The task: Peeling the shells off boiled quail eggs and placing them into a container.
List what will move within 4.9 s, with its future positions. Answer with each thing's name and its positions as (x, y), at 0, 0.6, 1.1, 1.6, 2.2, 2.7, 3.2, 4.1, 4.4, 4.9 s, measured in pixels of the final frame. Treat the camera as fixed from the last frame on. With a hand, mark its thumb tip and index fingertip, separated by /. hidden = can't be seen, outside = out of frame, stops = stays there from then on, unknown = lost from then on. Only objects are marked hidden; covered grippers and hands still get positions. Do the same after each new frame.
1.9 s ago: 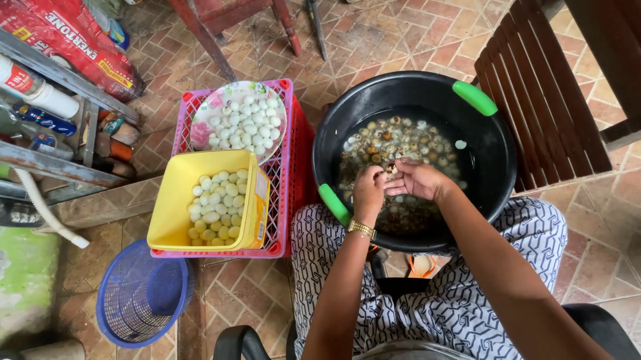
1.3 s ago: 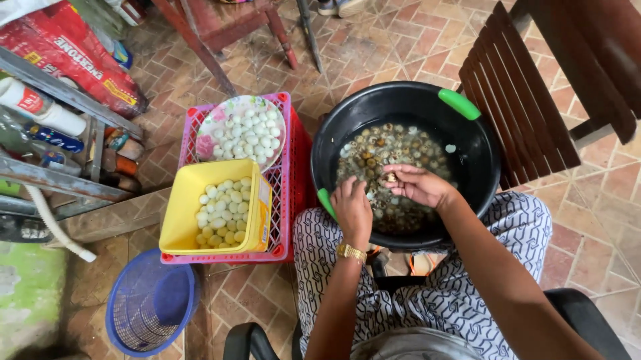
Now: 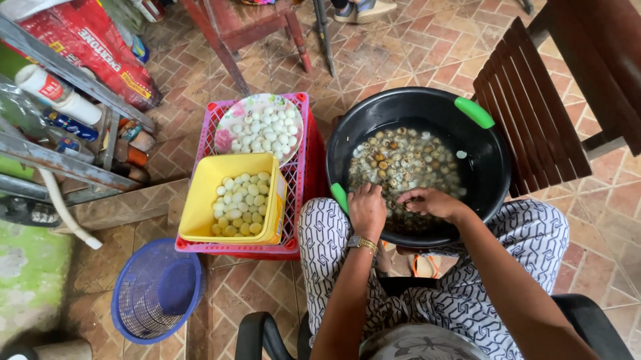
quail egg: hidden hidden (407, 192) (398, 192) (400, 189) (397, 181) (393, 180) (388, 176) stops
left hand: (379, 193)/(379, 194) (376, 188)/(376, 192) (404, 197)/(404, 182) (403, 199)/(400, 189) (404, 197)/(400, 189) (403, 186)/(398, 175) (392, 180)/(391, 170) (381, 172)/(387, 169) stops
right hand: (405, 204)/(400, 199) (406, 223)/(398, 218) (411, 183)/(408, 185) (402, 191)/(405, 189) (403, 183)/(403, 185) (411, 185)/(410, 187) (399, 176)/(397, 169) (389, 174)/(395, 176) (390, 177)/(394, 175) (393, 173)/(397, 172)

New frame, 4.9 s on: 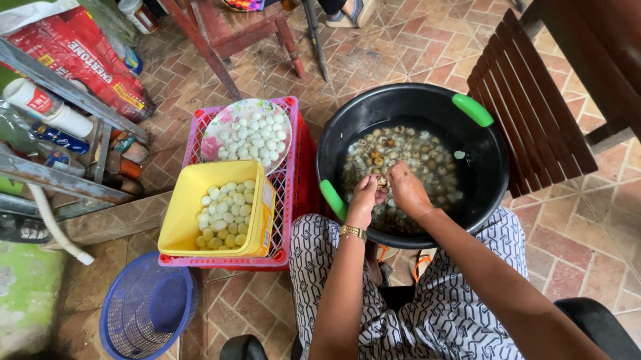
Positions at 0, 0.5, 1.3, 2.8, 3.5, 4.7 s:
right hand: (388, 176)/(391, 175) (395, 168)/(404, 161) (374, 185)/(376, 179) (380, 173)/(383, 173) (410, 174)/(412, 178) (375, 178)/(378, 181)

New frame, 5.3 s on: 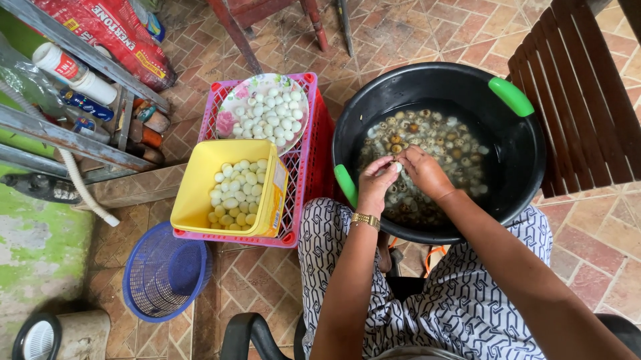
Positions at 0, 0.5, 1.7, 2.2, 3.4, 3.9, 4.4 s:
right hand: (396, 161)/(400, 160) (437, 183)/(442, 185) (398, 159)/(399, 164) (398, 159)/(404, 156) (392, 172)/(393, 163) (397, 164)/(399, 167) (399, 161)/(403, 162)

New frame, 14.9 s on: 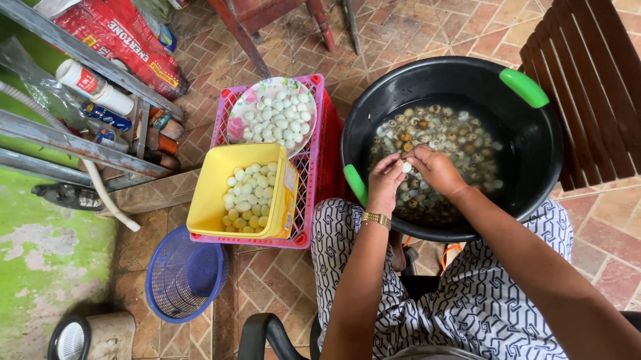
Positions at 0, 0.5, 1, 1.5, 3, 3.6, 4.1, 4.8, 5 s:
right hand: (404, 158)/(405, 161) (406, 157)/(408, 161) (407, 157)/(406, 151) (414, 153)/(410, 145) (403, 158)/(409, 157) (412, 153)/(416, 153) (448, 187)/(452, 166) (405, 162)/(405, 157) (406, 161)/(406, 159)

